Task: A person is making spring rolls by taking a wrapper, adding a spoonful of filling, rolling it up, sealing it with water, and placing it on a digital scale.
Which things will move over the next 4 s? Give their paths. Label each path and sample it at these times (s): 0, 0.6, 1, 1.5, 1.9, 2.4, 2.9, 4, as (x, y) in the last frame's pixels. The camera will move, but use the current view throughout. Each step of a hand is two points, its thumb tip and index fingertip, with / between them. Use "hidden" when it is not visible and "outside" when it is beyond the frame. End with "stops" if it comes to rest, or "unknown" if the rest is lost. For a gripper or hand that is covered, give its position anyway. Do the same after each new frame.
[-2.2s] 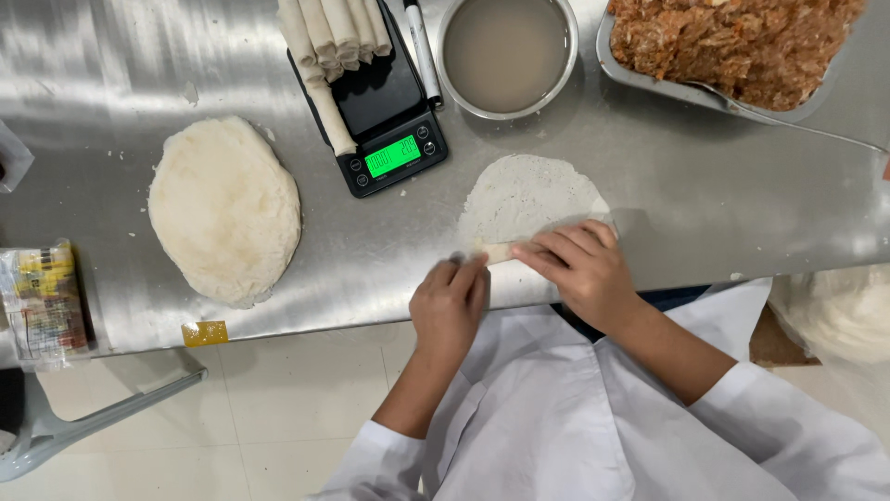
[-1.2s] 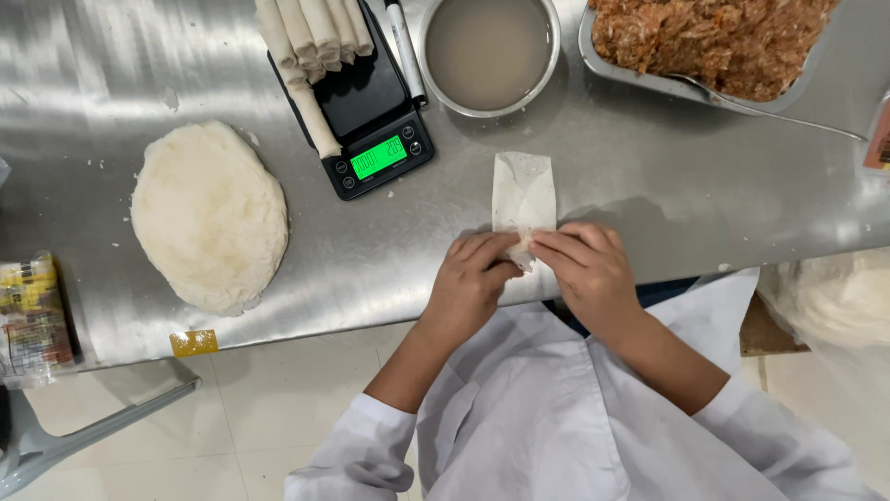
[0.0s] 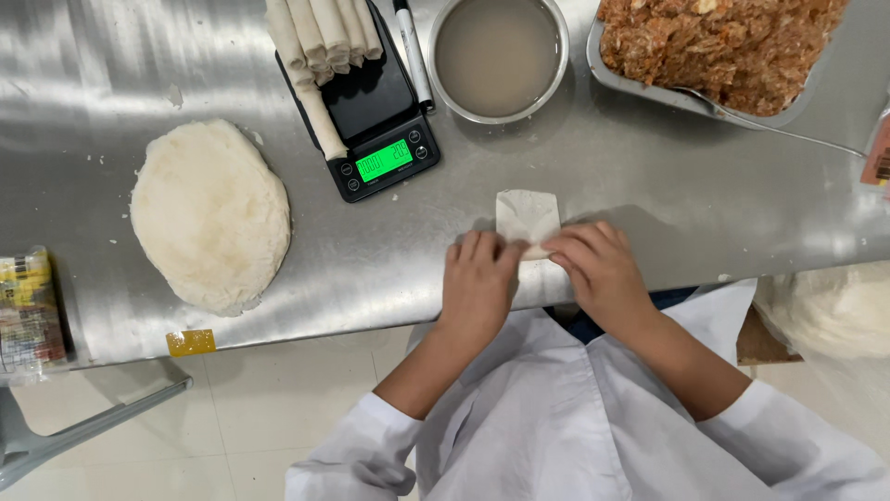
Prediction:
spring roll in thin white wrapper: (528, 227) (527, 224) (525, 226) (532, 226) (535, 233) (536, 223) (523, 216) (536, 197)
left hand: (512, 254)/(521, 246) (518, 256)/(527, 241) (531, 264)/(529, 241) (521, 257)/(531, 241) (525, 249)/(529, 236) (522, 241)/(526, 236) (508, 217)/(507, 216) (518, 221)/(512, 189)
right hand: (552, 254)/(541, 247) (541, 131)/(518, 113) (602, 183)/(537, 145) (555, 205)/(516, 184) (546, 222)/(501, 207) (611, 224)/(558, 200) (542, 212)/(541, 216) (569, 182)/(558, 161)

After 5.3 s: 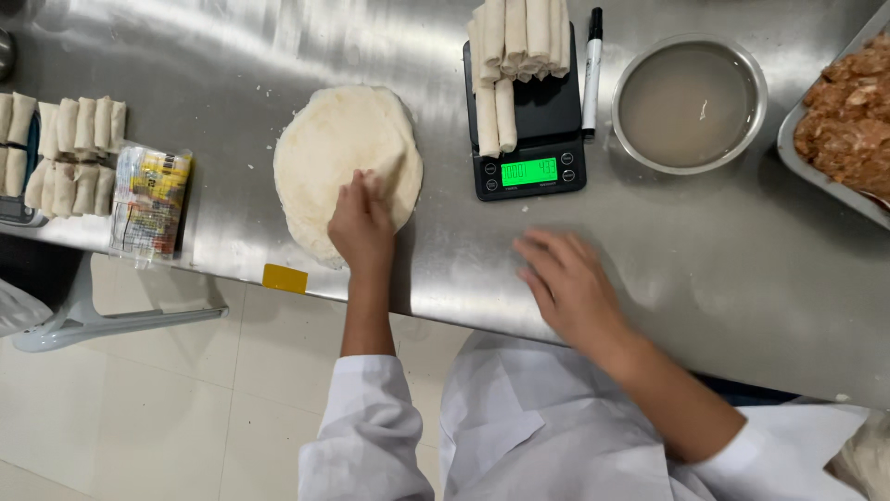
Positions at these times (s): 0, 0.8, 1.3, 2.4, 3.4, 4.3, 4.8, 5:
bunch of round wrappers: (350, 164) (323, 267) (521, 314) (766, 343) (759, 337) (668, 331) (512, 266) (510, 269)
stack of round wrappers: (346, 177) (346, 177) (346, 177) (336, 179) (359, 199) stops
left hand: (373, 187)/(361, 172) (431, 365)/(404, 303) (457, 274)/(439, 244) (282, 207)/(280, 197) (309, 248)/(268, 253) (581, 325)/(565, 308) (490, 274)/(467, 251) (579, 288)/(619, 291)
right hand: (524, 270)/(513, 243) (539, 417)/(510, 313) (563, 317)/(549, 296) (843, 362)/(816, 299) (818, 378)/(821, 334) (768, 326)/(741, 308) (814, 363)/(801, 318) (810, 332)/(831, 300)

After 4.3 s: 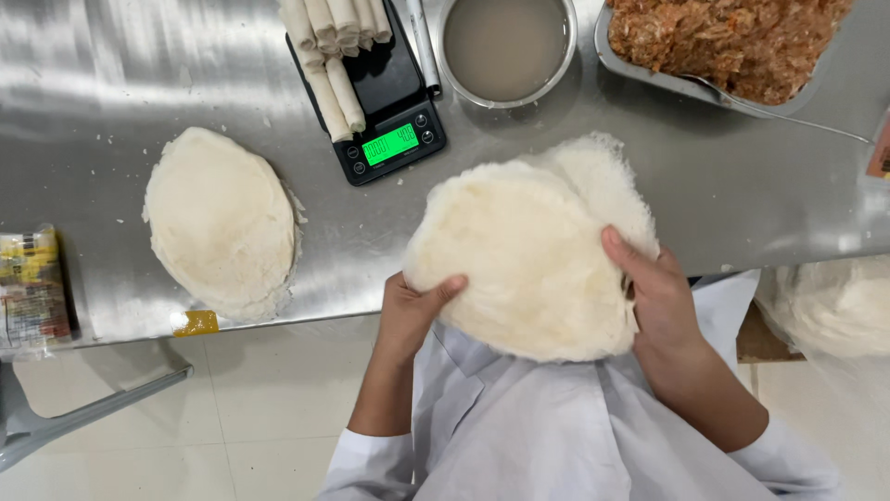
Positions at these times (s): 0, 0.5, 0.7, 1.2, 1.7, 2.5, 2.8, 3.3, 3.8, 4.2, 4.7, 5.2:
spring roll in thin white wrapper: hidden hidden hidden hidden hidden (572, 225) (558, 245) (554, 240) (751, 216) (547, 221) (549, 206) (545, 217)
bunch of round wrappers: (526, 260) (369, 245) stops
metal fork: (775, 117) (775, 117) (775, 117) (775, 117) (775, 117) (775, 117) (775, 117) (775, 117) (775, 117) (775, 117) (769, 93) (776, 89)
left hand: (471, 278)/(459, 266) (365, 257)/(337, 241) (453, 245)/(502, 234) (519, 272)/(508, 269) (524, 280)/(526, 276) (488, 264)/(499, 253) (474, 242)/(482, 233) (521, 243)/(499, 230) (295, 247)/(272, 237) (511, 236)/(509, 216) (599, 222)/(571, 169) (545, 315)/(545, 317)
right hand: (608, 227)/(590, 218) (656, 248)/(644, 211) (652, 221)/(665, 186) (542, 278)/(539, 248) (531, 272)/(524, 270) (576, 233)/(563, 222) (578, 248)/(579, 250) (555, 223)/(538, 226) (815, 187)/(818, 175) (586, 228)/(576, 225) (810, 93)/(792, 92) (797, 94)/(768, 94)

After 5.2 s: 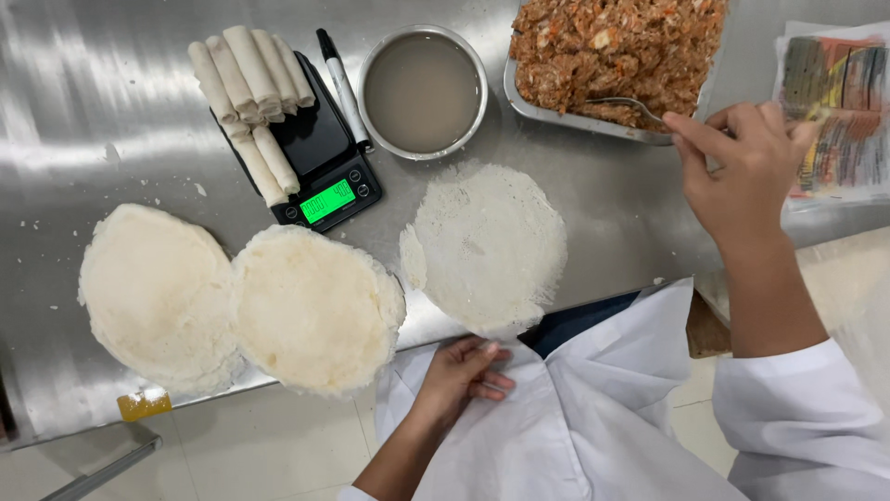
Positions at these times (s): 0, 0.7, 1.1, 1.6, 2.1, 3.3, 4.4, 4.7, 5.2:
spring roll in thin white wrapper: (487, 250) (482, 245) (481, 243) (477, 227) (477, 231) (474, 225) (465, 210) (463, 247) (464, 241)
metal fork: (665, 121) (535, 284) (560, 267) (636, 140) (656, 148) stops
left hand: (497, 347)/(500, 346) (496, 301)/(508, 288) (505, 298)/(521, 288) (490, 273)/(490, 255) (465, 288)/(467, 275) (470, 283)/(491, 280) (454, 243)/(462, 233) (449, 272)/(443, 268) (470, 280)/(472, 255)
right hand: (687, 121)/(661, 124) (551, 277)/(537, 282) (597, 262)/(583, 269) (662, 175)/(613, 145) (518, 273)/(517, 269) (499, 277)/(483, 255) (486, 239)/(477, 226) (482, 263)/(489, 260) (489, 156)/(439, 143)

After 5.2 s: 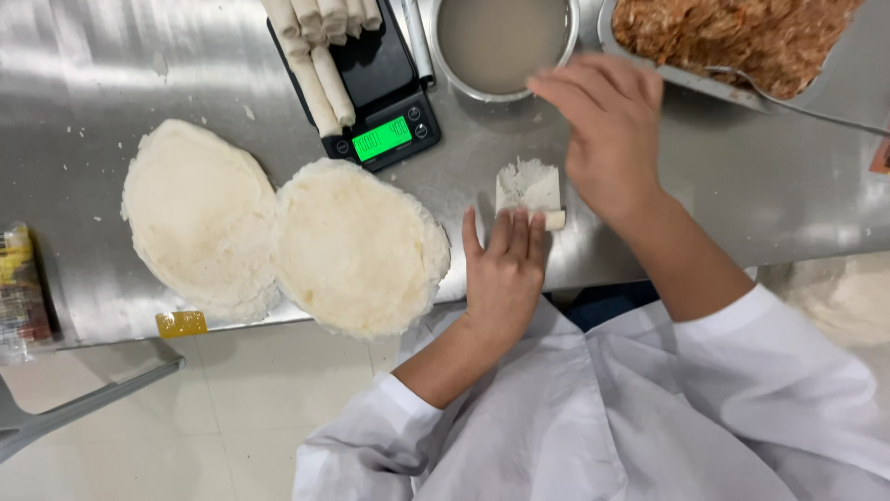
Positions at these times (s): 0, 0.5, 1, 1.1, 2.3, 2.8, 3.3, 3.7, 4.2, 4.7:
spring roll in thin white wrapper: (530, 199) (527, 197) (525, 209) (525, 208) (528, 192) (530, 172) (517, 240) (350, 71) stops
thin white spring roll wrapper: hidden hidden hidden hidden hidden hidden hidden hidden (351, 242) (545, 215)
left hand: (529, 241)/(537, 215) (515, 239)/(535, 210) (518, 230)/(536, 210) (519, 232)/(537, 212) (513, 209)/(523, 199) (511, 178)/(515, 175) (488, 247)/(495, 236) (385, 90)/(356, 83) (423, 254)/(395, 246) (558, 259)/(560, 235)
right hand: (582, 105)/(530, 84) (596, 146)/(520, 141) (537, 186)/(485, 179) (556, 191)/(500, 188) (545, 203)/(534, 197) (553, 167)/(542, 170) (542, 251)/(530, 226) (554, 218)/(548, 192) (550, 219)/(542, 200) (627, 228)/(635, 192)

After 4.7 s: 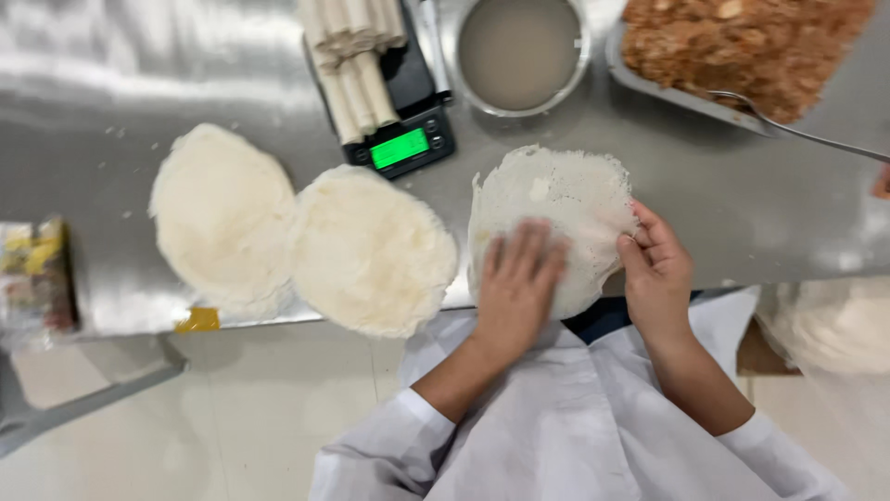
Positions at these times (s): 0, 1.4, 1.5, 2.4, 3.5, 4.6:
thin white spring roll wrapper: (551, 227) (556, 226) (553, 223) (561, 204) (564, 198) (568, 198)
metal fork: (798, 134) (811, 115) (773, 144) (781, 129) (803, 136) (803, 136)
portion of minced meat filling: hidden (724, 98) (695, 135) hidden hidden hidden
left hand: (562, 269)/(565, 245) (566, 317)/(570, 315) (550, 288)/(567, 308) (575, 244)/(577, 241) (514, 252)/(521, 238) (544, 247)/(542, 247)
right hand: (630, 243)/(639, 208) (802, 123)/(807, 104) (783, 163)/(782, 144) (795, 158)/(740, 118) (568, 244)/(532, 235) (588, 251)/(569, 243)

